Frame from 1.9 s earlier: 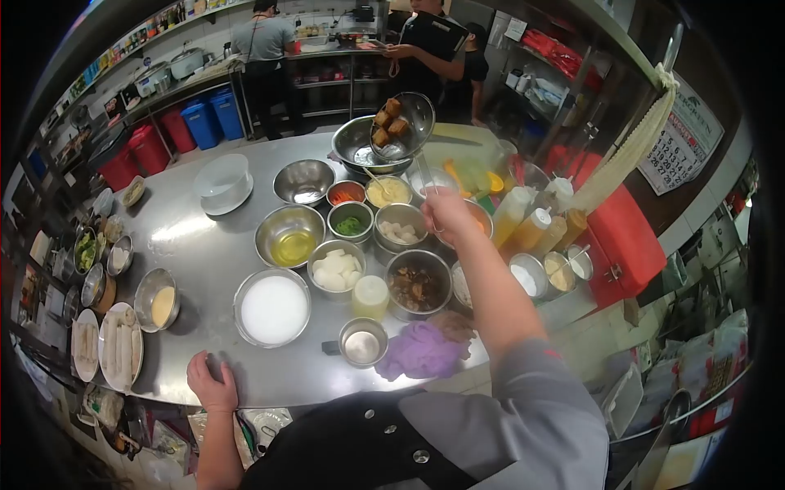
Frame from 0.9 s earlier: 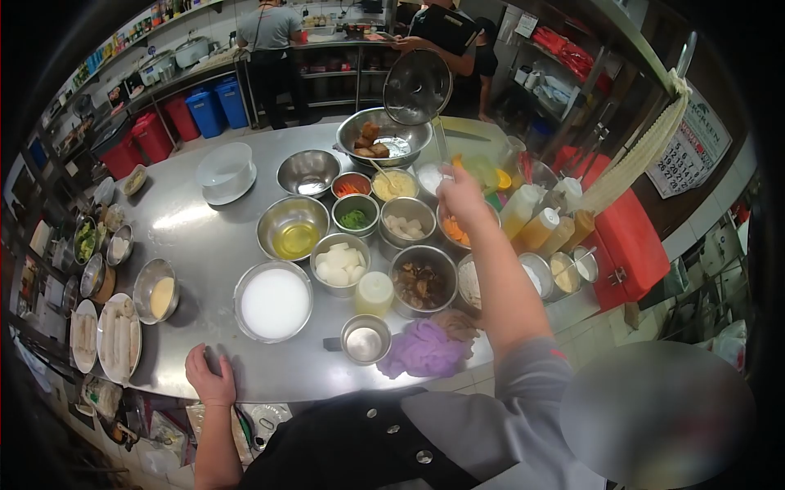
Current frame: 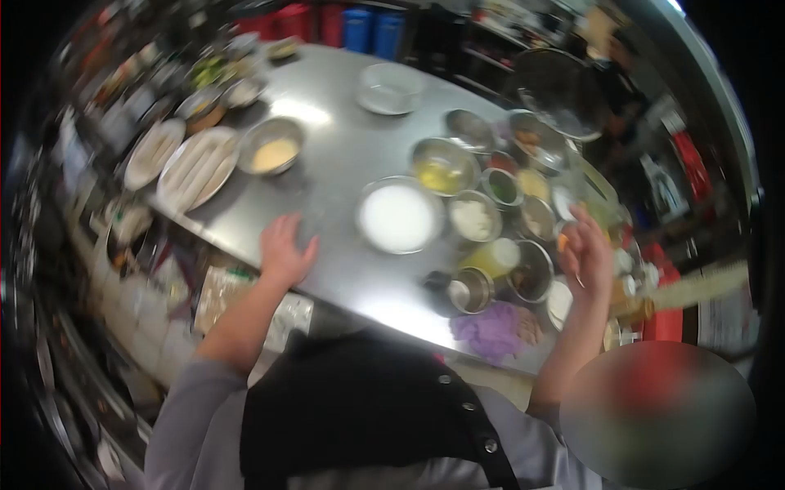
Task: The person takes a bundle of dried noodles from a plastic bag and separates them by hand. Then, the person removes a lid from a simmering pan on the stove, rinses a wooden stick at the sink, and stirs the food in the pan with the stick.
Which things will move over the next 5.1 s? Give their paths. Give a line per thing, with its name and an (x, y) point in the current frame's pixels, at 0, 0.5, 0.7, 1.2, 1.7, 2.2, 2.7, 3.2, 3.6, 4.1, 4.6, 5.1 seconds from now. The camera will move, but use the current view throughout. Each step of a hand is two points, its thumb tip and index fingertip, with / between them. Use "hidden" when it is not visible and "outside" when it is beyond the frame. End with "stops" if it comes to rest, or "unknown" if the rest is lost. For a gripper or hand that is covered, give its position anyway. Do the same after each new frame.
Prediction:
long-handled wire mesh strainer: (558, 100) (245, 109) (136, 257) (135, 445) hidden hidden hidden hidden hidden hidden hidden hidden
left hand: (313, 239)/(297, 215) (281, 319)/(274, 305) (267, 369)/(266, 361) (222, 437)/(220, 418) outside outside/(112, 488) unknown
right hand: (584, 224)/(572, 208) (335, 311)/(315, 284) (254, 354)/(239, 344) (233, 447)/(229, 446) (198, 403)/(202, 401) (185, 366)/(191, 360) (190, 314)/(198, 309) (202, 336)/(214, 329) (200, 334)/(204, 329) (195, 342)/(205, 336) (177, 275)/(181, 273) (190, 250)/(195, 242)

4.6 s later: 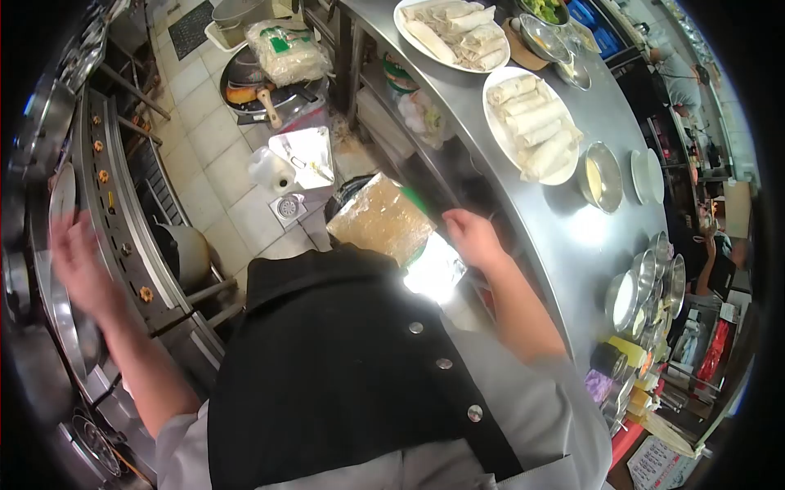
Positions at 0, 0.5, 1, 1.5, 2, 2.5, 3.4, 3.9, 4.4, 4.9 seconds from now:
translucent plastic drawer: hidden hidden (377, 116) (377, 120) (369, 136) (368, 141) stops
left hand: (74, 227)/(65, 214) (348, 149)/(345, 148) (378, 128)/(380, 133) (381, 117)/(384, 125) (370, 143)/(368, 150) (367, 147)/(365, 154) (331, 224)/(329, 226) (329, 233)/(326, 233) stops
right hand: (451, 224)/(449, 219) (414, 163)/(418, 155) (401, 129)/(409, 115) (386, 141)/(391, 130) (391, 147)/(399, 133) (398, 150)/(403, 134) (384, 142)/(394, 143) (394, 142)/(404, 143) (379, 145)/(400, 148) (389, 126)/(400, 126)

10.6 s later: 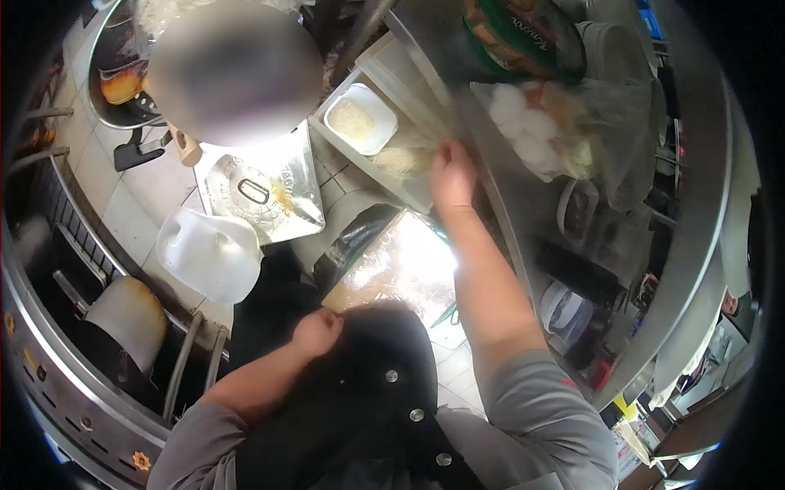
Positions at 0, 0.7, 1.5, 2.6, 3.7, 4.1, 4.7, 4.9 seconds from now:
clear plastic bag of dried noodles: (405, 162) (433, 177) (450, 187) (510, 302) (359, 272) (377, 270) stops
left hand: (340, 321)/(332, 322) (356, 206)/(348, 210) (431, 161)/(419, 167) (517, 267)/(487, 269) (328, 301)/(319, 307) (312, 263)/(310, 259) (322, 257)/(321, 253) (332, 245)/(321, 246)
right hand: (438, 147)/(441, 148) (485, 171)/(494, 165) (475, 196)/(482, 182) (555, 276)/(561, 276) (454, 323)/(452, 323) (469, 305)/(468, 295) (433, 293)/(430, 282) (460, 280)/(452, 275)

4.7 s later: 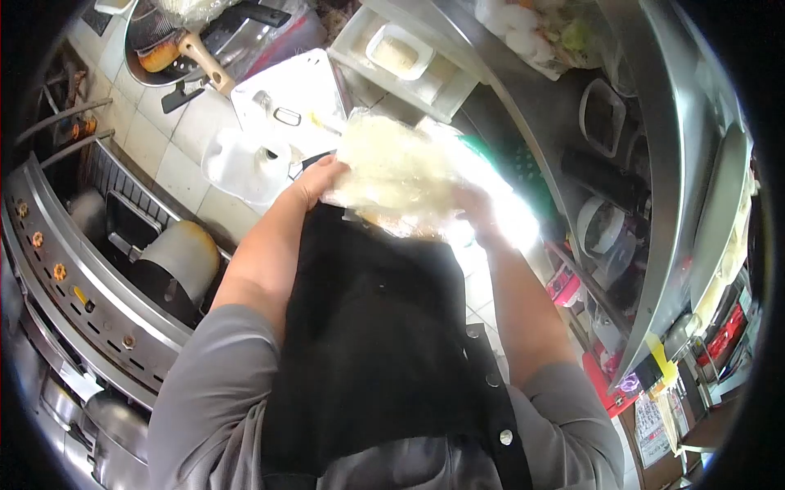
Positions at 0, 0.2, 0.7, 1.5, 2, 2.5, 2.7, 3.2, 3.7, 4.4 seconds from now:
clear plastic bag of dried noodles: (396, 174) (400, 172) (407, 180) (413, 175) (404, 172) (409, 174) (410, 174) (407, 176) (414, 181) (417, 188)
left hand: (348, 163)/(350, 163) (357, 152)/(350, 156) (364, 166)/(368, 149) (358, 174)/(348, 164) (361, 164)/(358, 150) (369, 174)/(375, 153) (369, 152)/(370, 156) (365, 149)/(369, 156) (377, 142)/(375, 153) (366, 156)/(379, 160)
right hand: (455, 193)/(455, 186) (486, 186)/(480, 183) (480, 199)/(478, 193) (475, 199)/(480, 199) (472, 202)/(453, 192) (449, 185)/(451, 169) (447, 178)/(446, 169) (443, 170)/(438, 170) (447, 173)/(456, 155) (445, 167)/(444, 157)

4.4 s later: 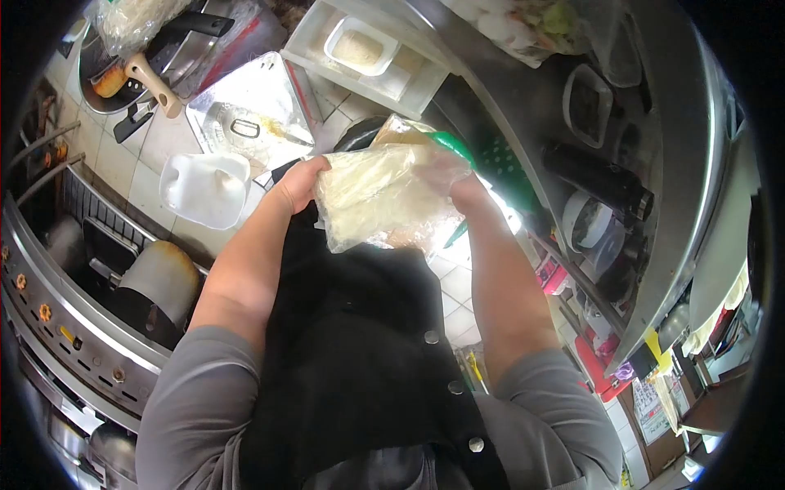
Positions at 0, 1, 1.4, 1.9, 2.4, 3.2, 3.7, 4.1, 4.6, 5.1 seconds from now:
clear plastic bag of dried noodles: (386, 196) (385, 194) (395, 190) (396, 193) (376, 194) (383, 201) (389, 203) (386, 205) (379, 211) (400, 194)
bundle of dried noodles: hidden (437, 192) (450, 196) (505, 227) (499, 237) (303, 138) (313, 149) (312, 152) (313, 147) (285, 130)
left hand: (330, 165)/(344, 166) (308, 141)/(321, 162) (326, 153)/(319, 165) (327, 160)/(321, 170) (305, 177)/(297, 176) (319, 148)/(324, 142) (323, 165)/(326, 153) (318, 165)/(323, 162) (318, 162)/(321, 153) (297, 143)/(301, 136)
right hand: (415, 172)/(413, 160) (449, 203)/(447, 182) (479, 212)/(478, 192) (537, 251)/(540, 229) (542, 281)/(549, 251) (412, 194)/(431, 134) (426, 196)/(424, 149) (421, 204)/(420, 167) (414, 229)/(419, 188) (426, 239)/(435, 194)

